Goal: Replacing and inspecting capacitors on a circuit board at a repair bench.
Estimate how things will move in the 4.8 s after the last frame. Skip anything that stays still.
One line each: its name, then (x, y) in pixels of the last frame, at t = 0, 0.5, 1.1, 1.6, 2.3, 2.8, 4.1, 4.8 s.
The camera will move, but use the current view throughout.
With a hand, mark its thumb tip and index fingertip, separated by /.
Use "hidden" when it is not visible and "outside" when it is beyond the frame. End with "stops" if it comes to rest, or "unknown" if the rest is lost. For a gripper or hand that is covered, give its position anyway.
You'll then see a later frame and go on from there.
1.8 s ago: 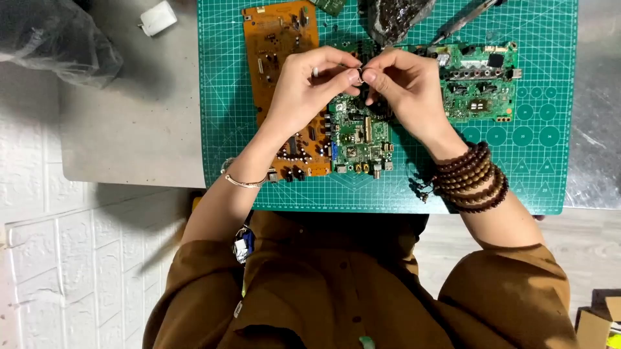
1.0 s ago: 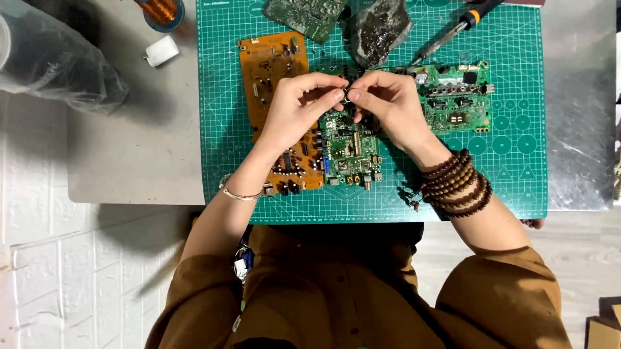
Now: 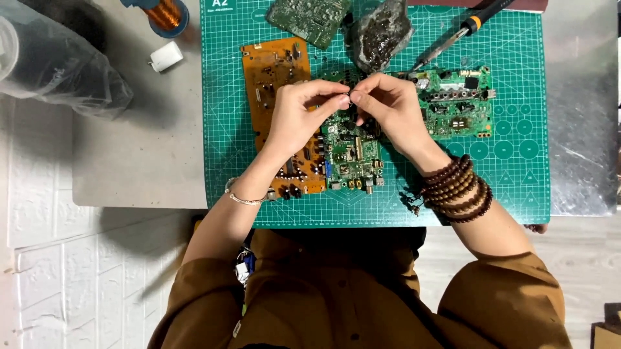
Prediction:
left hand: (343, 97)/(348, 87) (345, 93)/(349, 85) (343, 98)/(349, 98) (346, 108)/(351, 95) (341, 99)/(349, 93) (335, 86)/(339, 78) (345, 94)/(352, 91) (342, 105)/(348, 106)
right hand: (351, 94)/(350, 95) (352, 93)/(349, 106) (356, 103)/(354, 117) (356, 104)/(351, 113) (357, 99)/(354, 102) (356, 110)/(360, 107) (351, 101)/(350, 111) (352, 106)/(352, 120)

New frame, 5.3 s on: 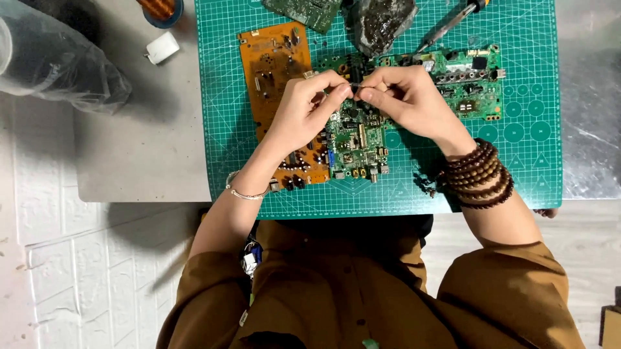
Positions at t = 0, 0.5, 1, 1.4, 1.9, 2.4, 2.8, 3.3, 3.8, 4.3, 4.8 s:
left hand: (347, 88)/(352, 98) (348, 92)/(354, 100) (349, 92)/(350, 108) (348, 90)/(354, 102) (347, 87)/(353, 77) (349, 99)/(352, 118) (362, 97)/(351, 89) (342, 85)/(342, 79) (355, 94)/(356, 105) (341, 82)/(347, 100) (339, 81)/(347, 101)
right hand: (360, 93)/(358, 100) (361, 92)/(361, 102) (359, 92)/(361, 100) (359, 87)/(362, 96) (360, 84)/(356, 98) (387, 59)/(371, 38) (369, 90)/(345, 49) (358, 92)/(353, 95) (360, 89)/(356, 97) (357, 91)/(353, 102) (354, 91)/(351, 103)

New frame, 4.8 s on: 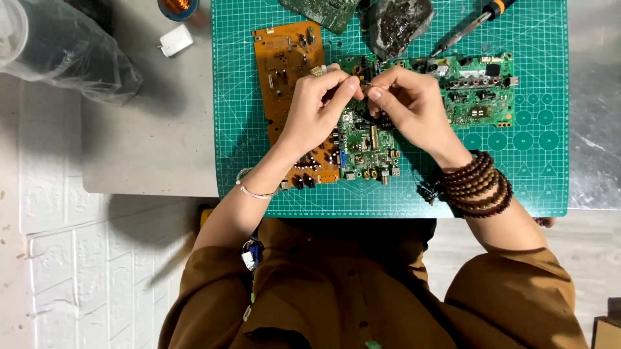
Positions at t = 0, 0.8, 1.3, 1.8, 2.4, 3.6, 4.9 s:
small black electronic component with wire leads: (365, 83) (372, 93) (371, 92) (368, 96) (371, 94) (371, 85) (366, 99)
left hand: (357, 78)/(364, 98) (366, 95)/(364, 106) (369, 98)/(374, 111) (363, 90)/(363, 116) (365, 88)/(361, 116) (363, 86)/(368, 94) (363, 103)/(360, 103)
right hand: (370, 89)/(367, 101) (376, 95)/(380, 111) (375, 96)/(371, 110) (369, 101)/(376, 117) (374, 98)/(367, 111) (388, 83)/(379, 98) (368, 100)/(363, 99)

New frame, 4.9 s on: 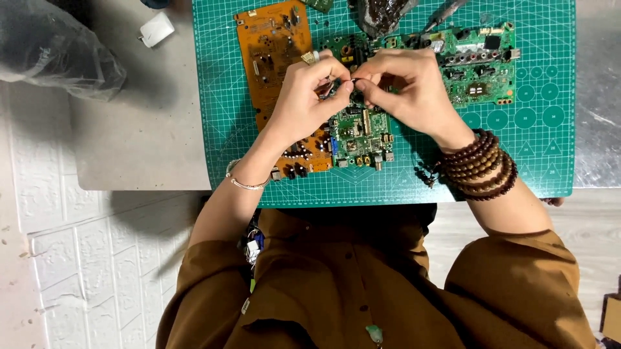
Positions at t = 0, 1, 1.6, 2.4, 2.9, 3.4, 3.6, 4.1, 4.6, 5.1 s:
small black electronic component with wire leads: (354, 82) (363, 56) (355, 62) (358, 67) (359, 68) (359, 66) (358, 66) (356, 67) (355, 69) (352, 73)
left hand: (351, 87)/(348, 88) (338, 63)/(348, 37) (349, 70)/(352, 53) (346, 64)/(352, 46) (353, 73)/(360, 59) (354, 74)/(359, 60) (354, 74)/(358, 60) (352, 71)/(359, 58) (352, 69)/(359, 56) (350, 69)/(355, 61)
right hand: (355, 83)/(350, 83) (366, 60)/(365, 53) (357, 71)/(359, 63) (363, 71)/(364, 65) (359, 69)/(360, 67) (359, 68)/(358, 71) (359, 67)/(360, 70) (359, 66)/(360, 68) (354, 68)/(359, 67) (354, 81)/(353, 60)

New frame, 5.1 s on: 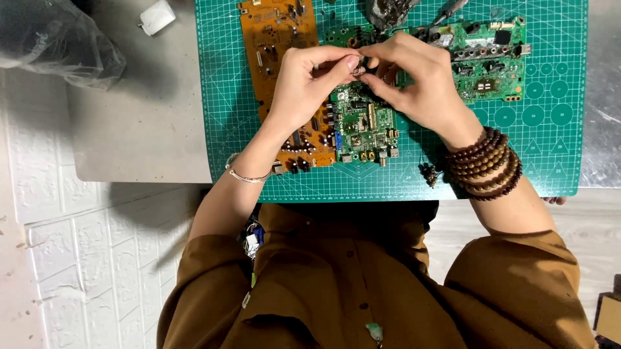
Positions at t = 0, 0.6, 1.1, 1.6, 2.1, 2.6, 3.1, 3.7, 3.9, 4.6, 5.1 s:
left hand: (358, 63)/(363, 54) (356, 66)/(363, 59) (357, 69)/(362, 61) (356, 68)/(363, 57) (363, 92)/(362, 37) (359, 83)/(360, 51) (358, 84)/(359, 55) (357, 86)/(363, 56) (360, 80)/(365, 51) (363, 76)/(366, 57) (361, 79)/(366, 59)
right hand: (361, 75)/(361, 53) (362, 78)/(362, 61) (363, 80)/(363, 62) (362, 79)/(362, 62) (369, 73)/(369, 64) (367, 76)/(366, 57) (362, 71)/(364, 66) (360, 70)/(362, 69) (361, 68)/(364, 68) (365, 68)/(363, 69) (364, 71)/(369, 71)

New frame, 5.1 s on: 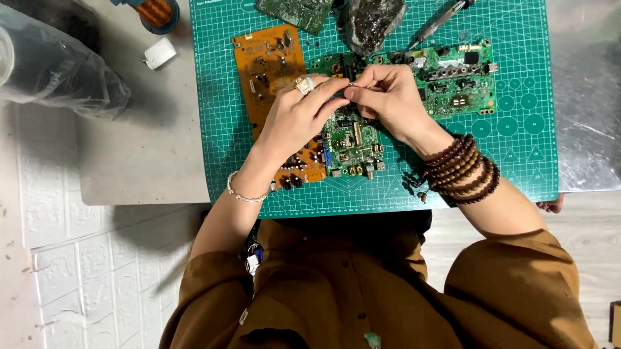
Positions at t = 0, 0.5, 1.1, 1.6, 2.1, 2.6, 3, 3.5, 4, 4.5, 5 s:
right hand: (346, 93)/(350, 93) (346, 93)/(349, 98) (343, 86)/(341, 93) (345, 90)/(344, 97) (349, 85)/(348, 93) (349, 85)/(349, 95) (345, 93)/(348, 100) (343, 92)/(347, 100) (348, 91)/(352, 98) (347, 88)/(349, 99) (346, 99)/(344, 82)

